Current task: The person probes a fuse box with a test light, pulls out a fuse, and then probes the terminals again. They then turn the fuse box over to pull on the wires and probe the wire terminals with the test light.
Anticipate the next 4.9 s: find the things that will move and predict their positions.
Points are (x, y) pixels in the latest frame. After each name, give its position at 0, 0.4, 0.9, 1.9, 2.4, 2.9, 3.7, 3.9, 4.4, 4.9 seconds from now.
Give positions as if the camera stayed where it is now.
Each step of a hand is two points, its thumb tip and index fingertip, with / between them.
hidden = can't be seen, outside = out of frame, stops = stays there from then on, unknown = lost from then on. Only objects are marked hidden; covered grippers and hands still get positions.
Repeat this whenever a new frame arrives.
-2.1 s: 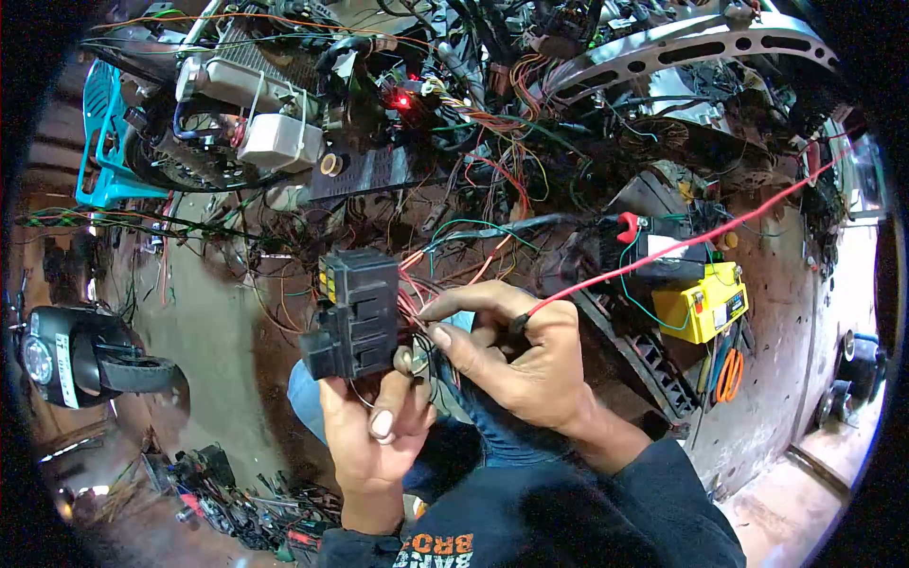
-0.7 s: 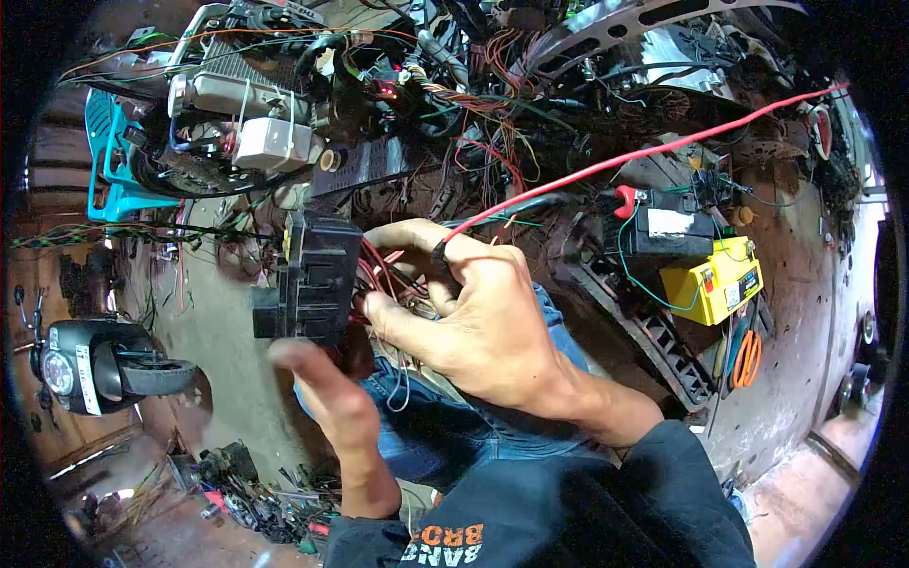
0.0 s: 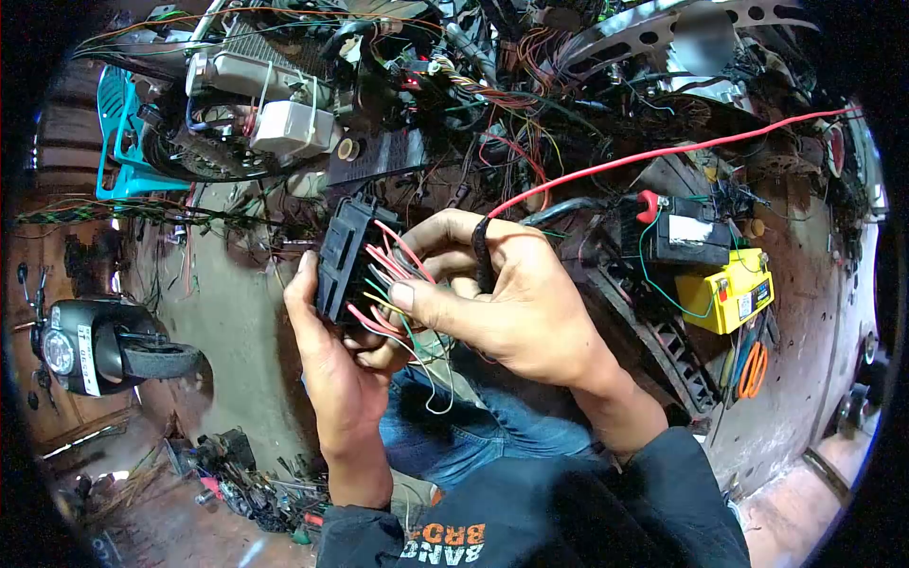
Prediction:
black fuse box with attached wires: (351, 261) (361, 263) (364, 259) (369, 262) (352, 265) (351, 263) (501, 340) (500, 341) (514, 338) (507, 328)
black test light probe with red lead: (481, 256) (487, 253) (487, 249) (491, 249) (509, 278) (497, 347) (584, 359) (583, 360) (592, 354) (584, 350)
left hand: (293, 261)/(374, 251) (313, 259)/(391, 276) (325, 251)/(384, 283) (322, 258)/(395, 287) (297, 268)/(361, 265) (290, 280)/(354, 269) (526, 393)/(461, 289) (525, 393)/(464, 291) (534, 383)/(473, 291) (535, 376)/(469, 283)
right hand: (402, 289)/(399, 266) (409, 290)/(408, 266) (413, 282)/(409, 270) (414, 285)/(414, 271) (421, 308)/(424, 234) (415, 330)/(393, 290) (505, 343)/(521, 316) (502, 349)/(521, 318) (517, 341)/(524, 313) (514, 341)/(520, 309)

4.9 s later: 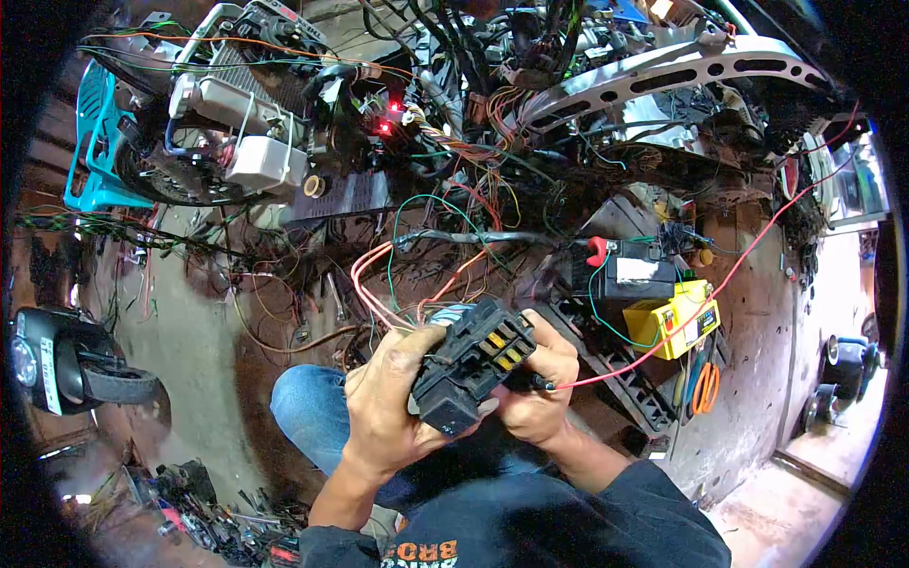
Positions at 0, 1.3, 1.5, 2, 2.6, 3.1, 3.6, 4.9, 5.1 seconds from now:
black fuse box with attached wires: (472, 365) (468, 373) (463, 372) (465, 373) (451, 373) (446, 370) (333, 325) (324, 344) (331, 343)
black test light probe with red lead: (541, 382) (543, 385) (542, 384) (546, 384) (544, 388) (545, 382) (484, 363) (454, 343) (445, 338)
left hand: (499, 406)/(439, 327) (497, 413)/(431, 340) (492, 415)/(424, 335) (493, 418)/(426, 342) (479, 425)/(428, 330) (475, 418)/(420, 328) (286, 364)/(339, 329) (287, 382)/(360, 347) (293, 383)/(354, 354)
right hand: (477, 376)/(482, 348) (478, 383)/(488, 360) (476, 381)/(491, 363) (475, 381)/(492, 366) (468, 386)/(486, 365) (468, 379)/(479, 356) (414, 370)/(420, 294) (398, 348)/(395, 315) (389, 365)/(390, 311)

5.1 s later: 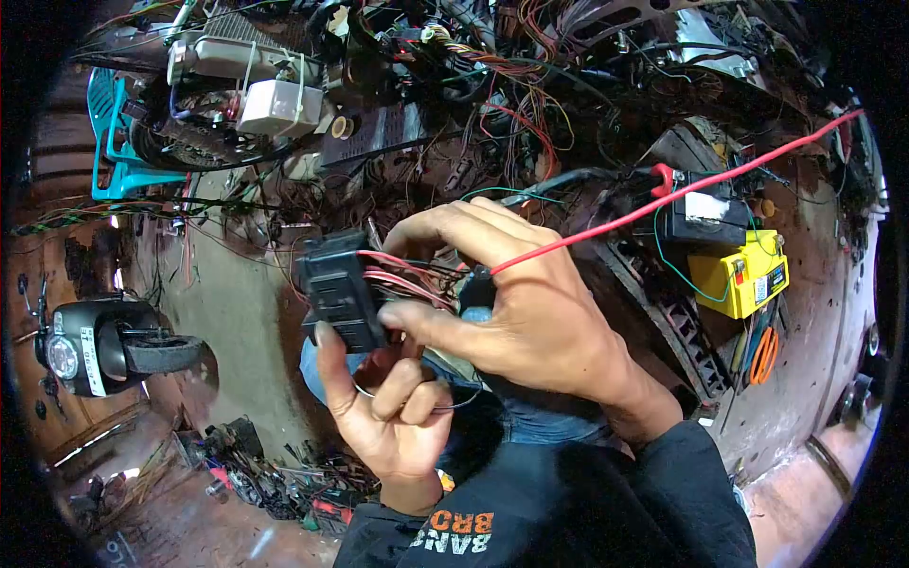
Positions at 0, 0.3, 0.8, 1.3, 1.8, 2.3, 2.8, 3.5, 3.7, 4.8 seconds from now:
black fuse box with attached wires: (341, 290) (355, 286) (372, 244) (372, 202) (382, 216) (381, 243) (386, 258) (384, 268) (385, 276) (430, 297)
black test light probe with red lead: (479, 280) (491, 275) (485, 259) (492, 280) (504, 284) (529, 299) (531, 310) (536, 328) (538, 331) (551, 343)
left hand: (305, 339)/(371, 302) (310, 326)/(380, 293) (323, 257)/(375, 256) (322, 188)/(361, 227) (339, 196)/(360, 241) (334, 209)/(382, 258) (341, 229)/(400, 269) (344, 245)/(407, 284) (344, 245)/(406, 297) (408, 261)/(461, 317)
right hand: (408, 314)/(408, 247) (430, 297)/(430, 253) (437, 280)/(440, 193) (454, 270)/(447, 157) (459, 277)/(451, 179) (449, 282)/(449, 220) (451, 287)/(449, 231) (448, 300)/(445, 241) (450, 304)/(446, 242) (473, 324)/(471, 277)

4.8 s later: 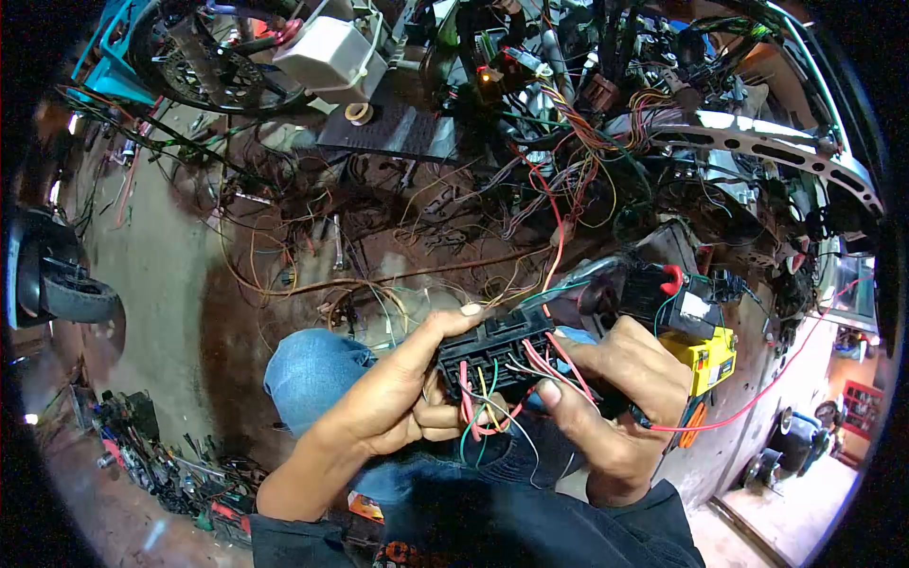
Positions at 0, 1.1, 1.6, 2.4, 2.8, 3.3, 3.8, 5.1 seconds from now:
black fuse box with attached wires: (494, 352) (506, 344) (509, 344) (508, 348) (509, 347) (507, 346) (507, 347) (486, 321)
black test light probe with red lead: (636, 416) (642, 404) (645, 404) (642, 402) (642, 394) (641, 390) (642, 379) (678, 412)
left hand: (462, 304)/(511, 375) (473, 301)/(512, 368) (473, 300)/(512, 366) (475, 300)/(510, 372) (472, 301)/(510, 375) (466, 305)/(511, 359) (473, 302)/(498, 377) (443, 295)/(491, 337)
right hand: (550, 390)/(562, 346) (555, 382)/(570, 336) (556, 381)/(572, 335) (557, 382)/(576, 340) (560, 374)/(574, 335) (562, 372)/(573, 335) (564, 362)/(571, 333) (757, 454)/(658, 359)

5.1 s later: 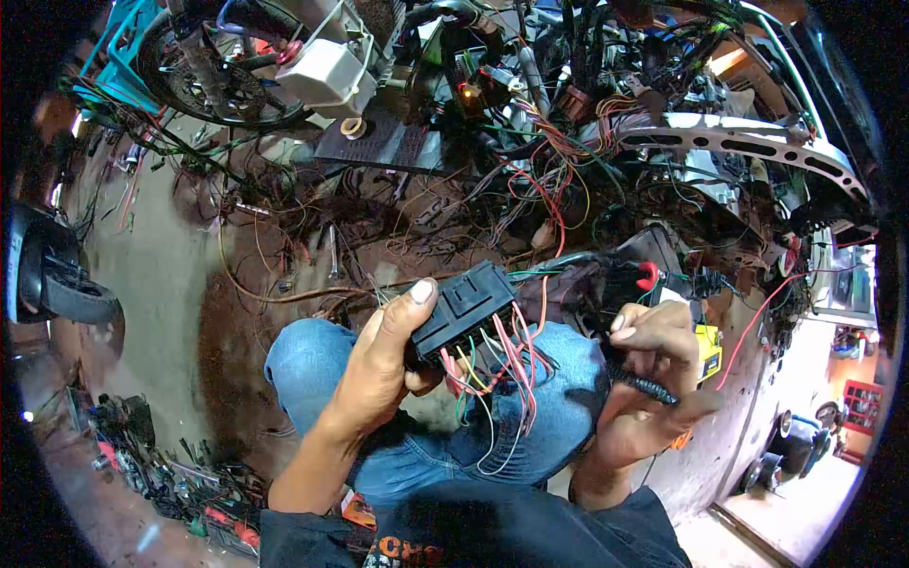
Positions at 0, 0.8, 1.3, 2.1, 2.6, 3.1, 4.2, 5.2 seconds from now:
black fuse box with attached wires: (460, 308) (456, 301) (455, 297) (470, 298) (470, 304) (446, 294) (464, 293) (468, 298)
black test light probe with red lead: (643, 386) (626, 385) (564, 404) (560, 395) (560, 394) (557, 379) (562, 372) (595, 380)
left hand: (420, 282)/(466, 325) (417, 274)/(464, 312) (413, 267)/(463, 311) (407, 276)/(478, 320) (404, 294)/(483, 333) (367, 287)/(446, 328) (400, 279)/(476, 331) (408, 294)/(476, 316)
right hand: (732, 427)/(620, 336) (592, 407)/(597, 364) (521, 406)/(533, 360) (519, 377)/(530, 332) (514, 377)/(528, 332) (527, 370)/(545, 319) (525, 361)/(538, 315) (543, 376)/(569, 324)

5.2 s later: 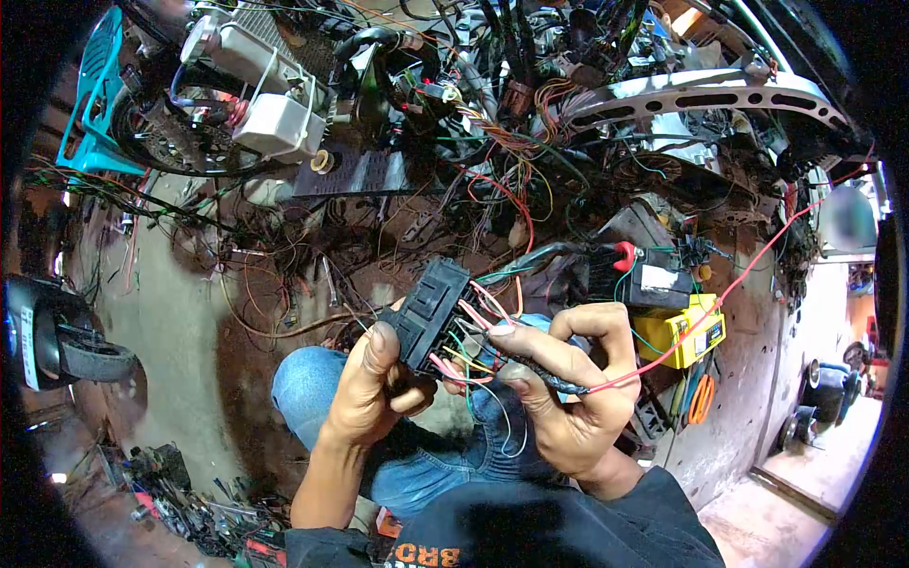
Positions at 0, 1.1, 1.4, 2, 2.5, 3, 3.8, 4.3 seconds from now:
black fuse box with attached wires: (428, 312) (425, 312) (431, 316) (408, 306) (366, 288) (367, 291) (378, 302) (385, 320)
black test light probe with red lead: (551, 378) (527, 350) (540, 374) (641, 357) (632, 366) hidden hidden hidden
left hand: (364, 319)/(444, 327) (368, 321)/(440, 326) (371, 323)/(437, 317) (330, 304)/(412, 312) (301, 288)/(379, 298) (300, 297)/(382, 299) (313, 308)/(396, 349) (317, 345)/(377, 302)
right hand: (502, 378)/(509, 327) (496, 363)/(493, 317) (496, 385)/(506, 330) (694, 356)/(640, 337) (617, 381)/(631, 347) (584, 420)/(608, 388) (456, 462)/(470, 443) (463, 463)/(471, 449)

